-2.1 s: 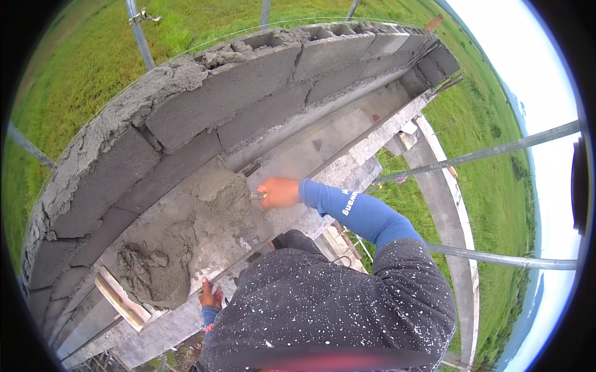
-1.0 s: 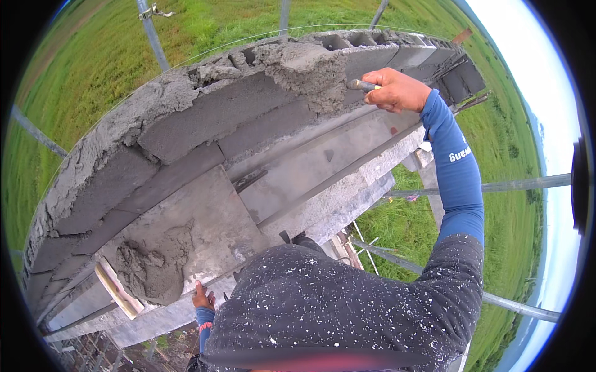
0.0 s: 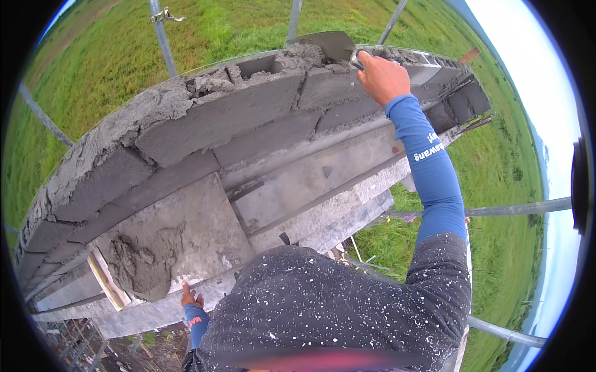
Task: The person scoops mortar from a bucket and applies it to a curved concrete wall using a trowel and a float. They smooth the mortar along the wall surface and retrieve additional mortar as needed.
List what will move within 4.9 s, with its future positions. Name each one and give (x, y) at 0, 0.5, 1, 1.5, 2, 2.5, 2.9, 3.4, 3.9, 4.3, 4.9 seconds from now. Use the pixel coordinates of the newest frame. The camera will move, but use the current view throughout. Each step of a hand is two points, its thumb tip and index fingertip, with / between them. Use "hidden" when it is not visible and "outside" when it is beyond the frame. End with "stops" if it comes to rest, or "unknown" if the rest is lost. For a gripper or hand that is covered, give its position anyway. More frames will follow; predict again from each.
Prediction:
pointed steel trowel: (335, 45) (369, 66) (376, 46) (206, 218) (161, 264) (162, 231) (163, 240) (167, 252) (237, 60) (279, 43) (309, 51)
left hand: (181, 280)/(185, 286) (182, 281)/(187, 289) (181, 282)/(188, 291) (198, 275)/(203, 286) (196, 275)/(202, 287) (198, 275)/(203, 287) (199, 275)/(205, 285) (208, 275)/(210, 281) (200, 271)/(207, 277) stops
right hand: (362, 70)/(367, 63) (395, 90)/(404, 86) (407, 66)/(417, 63) (230, 223)/(230, 211) (171, 267)/(170, 256) (189, 232)/(185, 221) (182, 243)/(181, 234) (189, 253)/(189, 245) (293, 67)/(304, 59) (321, 59)/(321, 48) (336, 50)/(357, 49)

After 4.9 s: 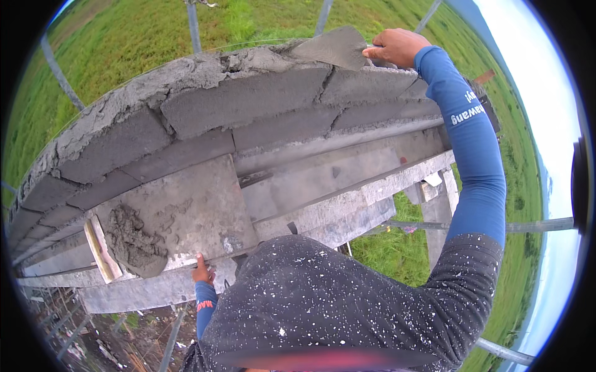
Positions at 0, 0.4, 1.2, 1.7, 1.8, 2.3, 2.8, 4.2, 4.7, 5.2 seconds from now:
pointed steel trowel: (339, 48) (345, 20) (300, 36) (348, 34) (323, 46) (313, 69) (241, 162) (175, 232) (162, 211) (160, 222)
left hand: (198, 253)/(203, 262) (200, 253)/(204, 261) (202, 254)/(203, 262) (201, 252)/(204, 261) (201, 252)/(205, 261) (201, 252)/(203, 260) (209, 250)/(205, 267) stops
right hand: (364, 51)/(382, 53) (379, 44)/(393, 45) (343, 45)/(351, 37) (374, 64)/(388, 61) (350, 73)/(364, 69) (342, 96)/(356, 97) (271, 173)/(280, 169) (188, 244)/(189, 238) (187, 218)/(183, 207) (177, 233)/(179, 224)

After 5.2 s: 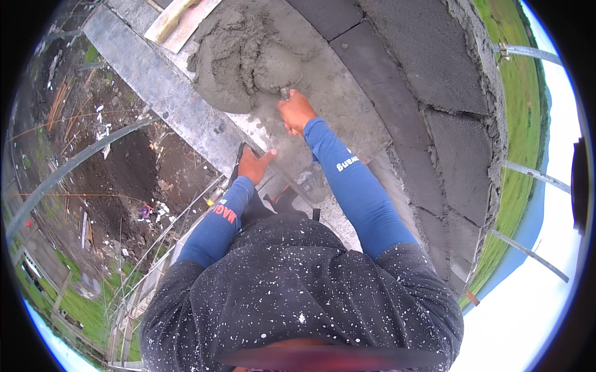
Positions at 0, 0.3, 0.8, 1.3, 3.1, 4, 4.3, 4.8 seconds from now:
pointed steel trowel: (280, 74) (266, 72) (415, 176) (500, 232) (484, 237) (494, 239) (325, 148) (230, 121)
left hand: (275, 151)/(253, 150) (266, 145)/(248, 144) (269, 140)/(249, 142) (260, 130)/(238, 133) (263, 134)/(241, 139) (271, 146)/(245, 151) (285, 152)/(256, 150) (289, 158)/(260, 154)
right hand: (281, 105)/(286, 99) (271, 95)/(279, 92) (412, 205)/(411, 202) (490, 256)/(492, 255) (486, 254)/(481, 258) (487, 267)/(483, 271) (356, 167)/(362, 162) (253, 124)/(264, 119)

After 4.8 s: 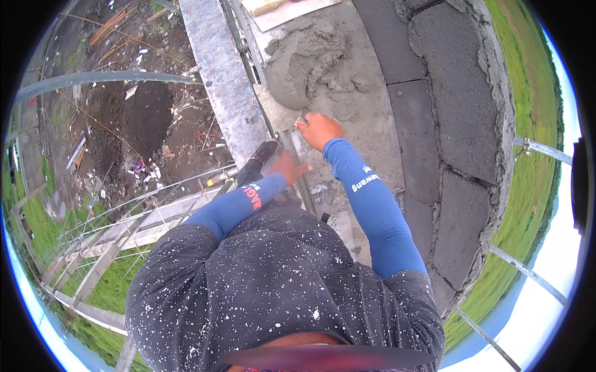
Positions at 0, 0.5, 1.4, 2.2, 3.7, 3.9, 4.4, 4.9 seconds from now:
pointed steel trowel: (278, 112) (322, 98) (444, 314) (450, 335) (365, 230) (372, 249) (421, 325) (439, 325)
left hand: (311, 168)/(285, 154) (310, 168)/(283, 157) (294, 135)/(272, 132) (293, 127)/(272, 122) (289, 147)/(271, 139) (292, 146)/(272, 135) (298, 141)/(276, 134) (299, 141)/(277, 135)
right hand: (298, 123)/(308, 124) (332, 115)/(341, 121) (438, 330)/(433, 335) (431, 343)/(431, 348) (363, 230)/(361, 230) (367, 241)/(366, 241) (409, 317)/(407, 317) (415, 334)/(420, 337)

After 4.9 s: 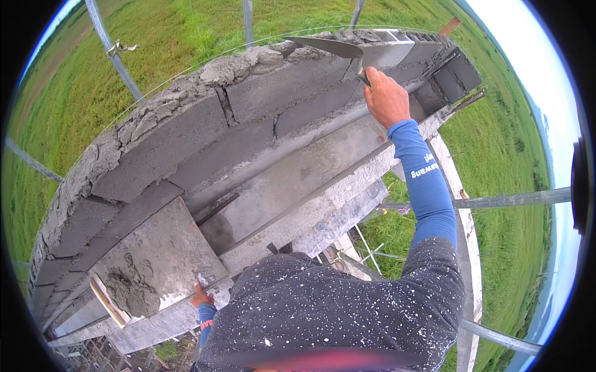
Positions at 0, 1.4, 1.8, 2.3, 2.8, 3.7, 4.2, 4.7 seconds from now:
pointed steel trowel: (337, 49) (124, 306) (147, 308) (136, 279) (143, 310) (147, 254) (129, 263) (183, 176)
wooden float with handle: (109, 300) (109, 300) (109, 300) (108, 295) (120, 321) (123, 299) (123, 299) (123, 305)
left hand: (193, 280)/(198, 292) (210, 271)/(214, 284) (209, 299)/(212, 300) (115, 298)/(110, 299) (120, 323)/(117, 325) (135, 305)/(130, 302) (133, 301)/(129, 302) (201, 271)/(194, 268)
right hand: (368, 84)/(369, 74) (135, 294)/(132, 289) (153, 308)/(157, 306) (152, 283)/(157, 285) (151, 307)/(156, 307) (161, 265)/(159, 254) (147, 263)/(147, 256) (233, 176)/(230, 168)

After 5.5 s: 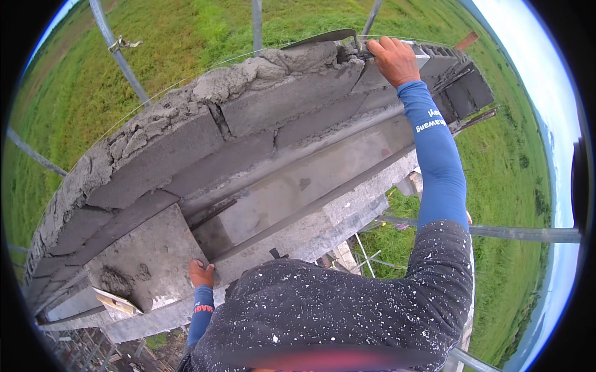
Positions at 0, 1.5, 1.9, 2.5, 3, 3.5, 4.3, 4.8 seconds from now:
pointed steel trowel: (333, 37) (311, 69) (288, 73) (294, 29) (352, 46) (370, 53) (366, 39) (239, 104)
right hand: (379, 48)/(375, 44) (340, 60)/(360, 81) (327, 67)/(343, 72) (334, 24)/(335, 25) (363, 92)/(373, 86) (386, 83)/(393, 78) (400, 44)/(396, 33) (283, 128)/(278, 111)

